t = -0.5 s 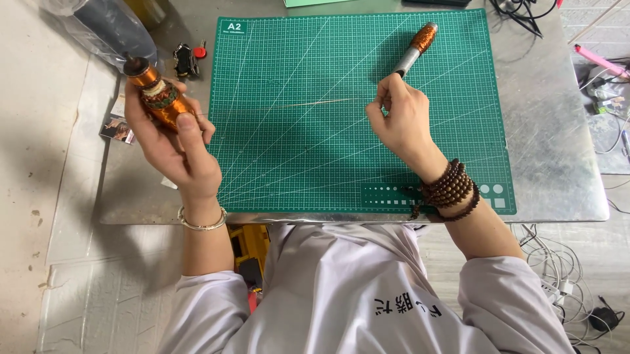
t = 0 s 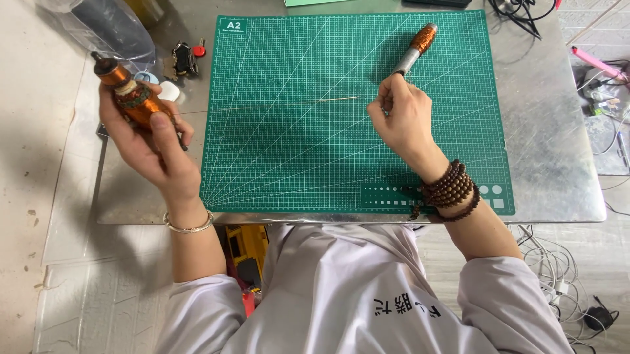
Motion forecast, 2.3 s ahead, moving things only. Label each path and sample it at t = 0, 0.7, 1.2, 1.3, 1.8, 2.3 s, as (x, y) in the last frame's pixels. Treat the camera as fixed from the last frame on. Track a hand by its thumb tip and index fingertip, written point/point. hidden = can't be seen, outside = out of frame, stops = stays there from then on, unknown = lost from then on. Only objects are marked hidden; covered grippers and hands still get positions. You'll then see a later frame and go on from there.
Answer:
copper-wound motor rotor: (139, 101) (102, 109) (68, 117) (64, 117) (15, 132) (67, 119)
thin copper wire strand: (281, 104) (269, 103) (257, 106) (255, 105) (245, 103) (252, 102)
left hand: (156, 113)/(111, 82) (121, 117)/(72, 91) (84, 120)/(30, 100) (81, 121)/(24, 101) (31, 133)/(26, 128) (86, 124)/(41, 97)
right hand: (378, 100)/(384, 99) (389, 93)/(394, 91) (389, 93)/(392, 91) (389, 93)/(392, 92) (404, 77)/(408, 82) (380, 88)/(381, 75)

